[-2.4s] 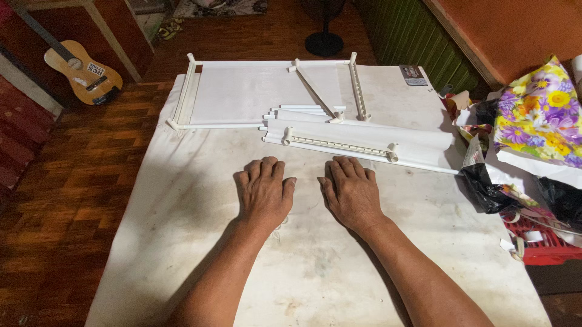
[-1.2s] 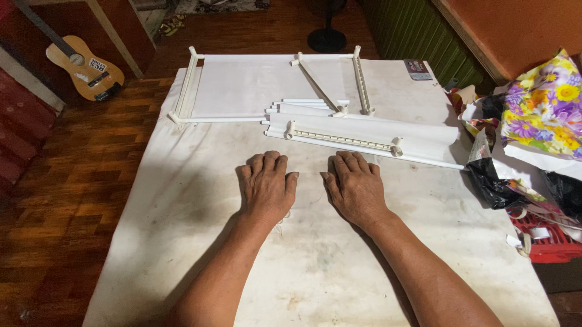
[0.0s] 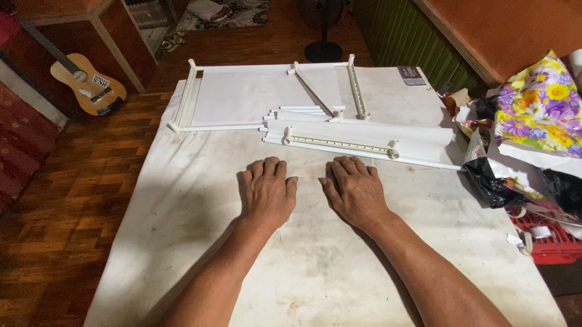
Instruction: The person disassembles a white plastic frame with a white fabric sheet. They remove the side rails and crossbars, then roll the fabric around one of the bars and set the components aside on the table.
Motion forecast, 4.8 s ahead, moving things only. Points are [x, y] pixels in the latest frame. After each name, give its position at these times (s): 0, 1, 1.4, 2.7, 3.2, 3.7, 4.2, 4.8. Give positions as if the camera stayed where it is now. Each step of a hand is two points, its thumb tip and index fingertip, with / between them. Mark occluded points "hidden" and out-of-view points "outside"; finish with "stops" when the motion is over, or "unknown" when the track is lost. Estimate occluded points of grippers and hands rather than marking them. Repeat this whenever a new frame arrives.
cream plastic crossbar: [340, 145] [335, 146] [328, 155] [302, 163] [270, 128] [269, 125] [269, 127] [261, 123]
white fabric sheet with two rods: [371, 139] [374, 136] [365, 142] [341, 166] [334, 162] [331, 166] [338, 168] [344, 177]
left hand: [293, 181]/[280, 166] [291, 179]/[283, 166] [284, 173]/[274, 148] [283, 176]/[274, 168] [261, 162]/[251, 160] [259, 163]/[249, 158] [259, 163]/[249, 161] [253, 160]/[248, 161]
right hand: [326, 181]/[334, 165] [335, 156]/[343, 140] [335, 160]/[335, 149] [351, 149]/[361, 133] [337, 144]/[346, 121] [337, 159]/[341, 157] [318, 186]/[326, 169] [320, 198]/[330, 194]

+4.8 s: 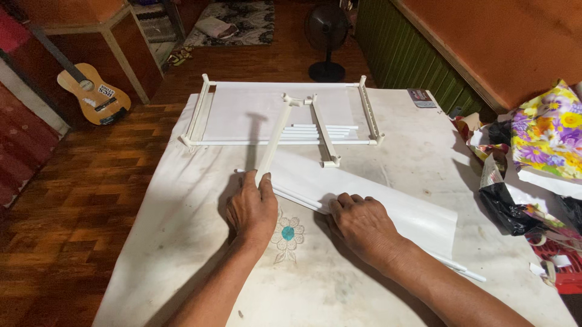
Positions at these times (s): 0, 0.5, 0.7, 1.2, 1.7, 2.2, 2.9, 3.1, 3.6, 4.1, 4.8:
cream plastic crossbar: [276, 141] [253, 136] [252, 135] [248, 135] [261, 136] [271, 141] [267, 143] [266, 144] [219, 146] [236, 182] [197, 199]
cream plastic crossbar: [323, 132] [323, 132] [323, 132] [323, 132] [323, 132] [323, 132] [323, 132] [319, 124] [261, 154] [242, 194] [243, 189]
white fabric sheet with two rods: [359, 198] [360, 200] [360, 200] [350, 180] [373, 156] [439, 175] [435, 171] stops
left hand: [267, 178]/[260, 178] [253, 175]/[249, 177] [253, 174]/[248, 176] [252, 174]/[246, 174] [259, 174]/[250, 167] [266, 179]/[256, 172] [263, 180]/[254, 175] [263, 180]/[255, 175] [241, 180]/[224, 171] [237, 208]/[230, 215] [213, 208]/[208, 216]
right hand: [333, 218]/[343, 214] [331, 223]/[343, 217] [333, 219]/[342, 213] [352, 189]/[356, 179] [390, 161]/[394, 143] [443, 153]/[457, 148] [353, 143]/[359, 150] [330, 153]/[339, 162] [294, 190]/[299, 190] [256, 216]/[271, 220] [255, 222]/[266, 222]

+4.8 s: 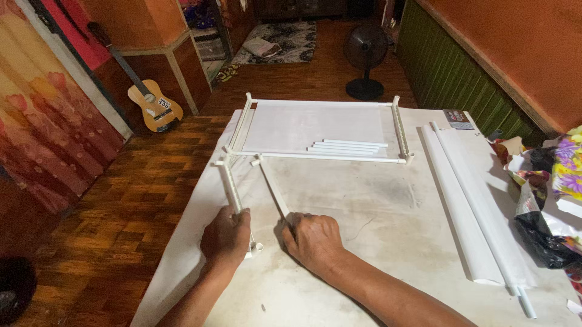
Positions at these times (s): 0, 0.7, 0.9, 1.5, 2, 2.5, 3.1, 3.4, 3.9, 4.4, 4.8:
cream plastic crossbar: [235, 202] [249, 206] stops
cream plastic crossbar: [276, 194] [264, 208] stops
bunch of short white tubes: [346, 147] [346, 147] [346, 147] [320, 145] [322, 146] [317, 157] [287, 178] [291, 165] [321, 139] [328, 135] [329, 139]
left hand: [247, 212]/[242, 219] [238, 194]/[232, 198] [248, 193]/[241, 199] [269, 203]/[246, 184] [266, 203]/[247, 186] [270, 204]/[245, 184] [260, 200]/[241, 186] stops
right hand: [284, 227]/[294, 229] [319, 173]/[328, 179] [360, 153]/[363, 140] [336, 165]/[348, 149] [341, 162]/[352, 154] [347, 171]/[352, 165] [314, 194]/[317, 186] [309, 181]/[323, 178] [345, 148]/[350, 145] [350, 147]/[350, 138] [341, 156]/[351, 141]

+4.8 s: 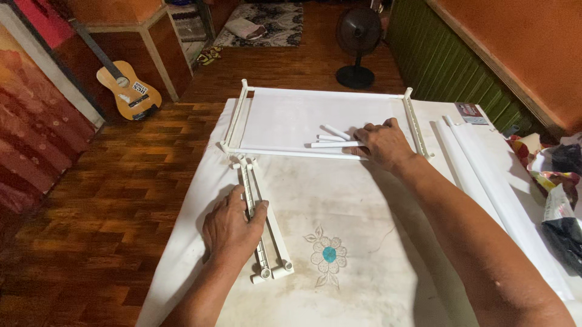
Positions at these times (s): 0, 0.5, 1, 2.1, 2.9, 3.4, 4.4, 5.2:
cream plastic crossbar: [252, 213] [252, 213] [252, 213] [252, 213] [252, 213] [252, 213] [306, 223] [392, 217]
cream plastic crossbar: [270, 216] [270, 216] [270, 216] [270, 216] [270, 216] [270, 216] [315, 204] [398, 211]
bunch of short white tubes: [347, 140] [349, 143] [349, 137] [472, 173] [476, 165] [487, 197] stops
left hand: [264, 207]/[241, 190] [263, 207]/[241, 191] [264, 208]/[241, 192] [261, 208]/[241, 194] [256, 205]/[238, 189] [247, 196]/[237, 186] [246, 199]/[240, 187] [254, 207]/[248, 195]
right hand: [348, 154]/[357, 137] [346, 155]/[359, 147] [353, 152]/[359, 144] [466, 186]/[486, 190] [464, 184]/[489, 185] [300, 221]/[311, 220] [312, 243]/[332, 218] [393, 233]/[396, 213]

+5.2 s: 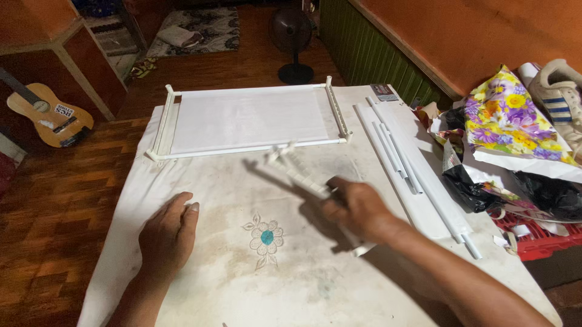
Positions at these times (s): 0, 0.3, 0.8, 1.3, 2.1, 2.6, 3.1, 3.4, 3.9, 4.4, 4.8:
cream plastic crossbar: [316, 191] [401, 139] [403, 154] [411, 165] stops
cream plastic crossbar: [320, 184] [413, 133] [413, 151] [424, 166] stops
white plastic frame with fabric sheet: [249, 119] [249, 119] [249, 119] [249, 118] [228, 133] [216, 137] [208, 159] [203, 163] [206, 168] [226, 182] [230, 181]
left hand: [193, 206]/[188, 196] [201, 211]/[195, 200] [205, 217]/[197, 206] [206, 216]/[200, 206] [278, 186]/[280, 170] [285, 186]/[286, 180] [292, 196]/[291, 184] [289, 192]/[287, 185] [297, 204]/[295, 193] [326, 229]/[320, 221] [315, 203]/[311, 192]
right hand: [326, 207]/[329, 189] [407, 157]/[419, 150] [405, 163]/[425, 159] [344, 145]/[349, 134] [305, 189]/[308, 181] [308, 187]/[311, 173] [313, 185]/[316, 176] [323, 179]/[323, 174] [321, 181]/[330, 177] [325, 162]/[340, 168] [321, 158]/[339, 158]

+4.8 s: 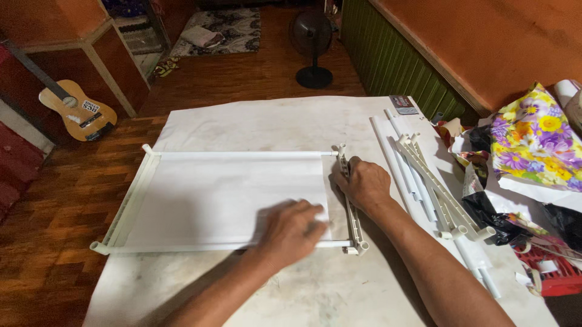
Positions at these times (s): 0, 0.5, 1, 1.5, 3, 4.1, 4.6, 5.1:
white plastic frame with fabric sheet: [238, 198] [237, 202] [231, 215] stops
left hand: [324, 224]/[321, 211] [264, 169]/[258, 148] [264, 161]/[257, 161] [266, 163]/[260, 164] [267, 164]/[261, 167] stops
right hand: [334, 175]/[352, 175] [337, 176]/[350, 169] [334, 174]/[341, 167] [334, 180]/[342, 167] [340, 183]/[344, 169] [334, 169]/[342, 166] [338, 165]/[343, 155] [341, 165]/[349, 156]

